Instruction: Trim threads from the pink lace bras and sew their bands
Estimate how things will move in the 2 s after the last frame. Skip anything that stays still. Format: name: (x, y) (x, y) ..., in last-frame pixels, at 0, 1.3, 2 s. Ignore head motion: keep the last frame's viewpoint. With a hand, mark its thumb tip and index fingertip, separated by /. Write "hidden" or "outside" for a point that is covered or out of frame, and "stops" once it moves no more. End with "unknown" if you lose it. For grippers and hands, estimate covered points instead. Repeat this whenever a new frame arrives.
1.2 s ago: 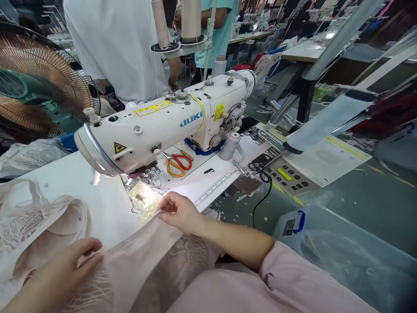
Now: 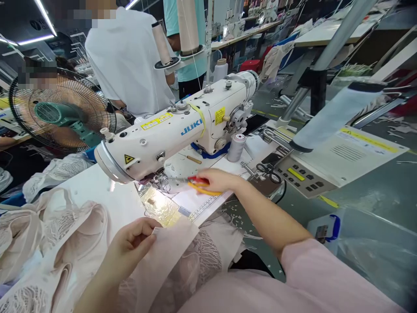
pink lace bra: (167, 256) (160, 266) (161, 280)
red and yellow handled scissors: (195, 183) (191, 235) (162, 234)
left hand: (153, 233)/(147, 246) (154, 233)/(147, 244) (158, 240)/(161, 244)
right hand: (194, 194)/(198, 186) (203, 248)/(203, 238) (160, 242)/(171, 229)

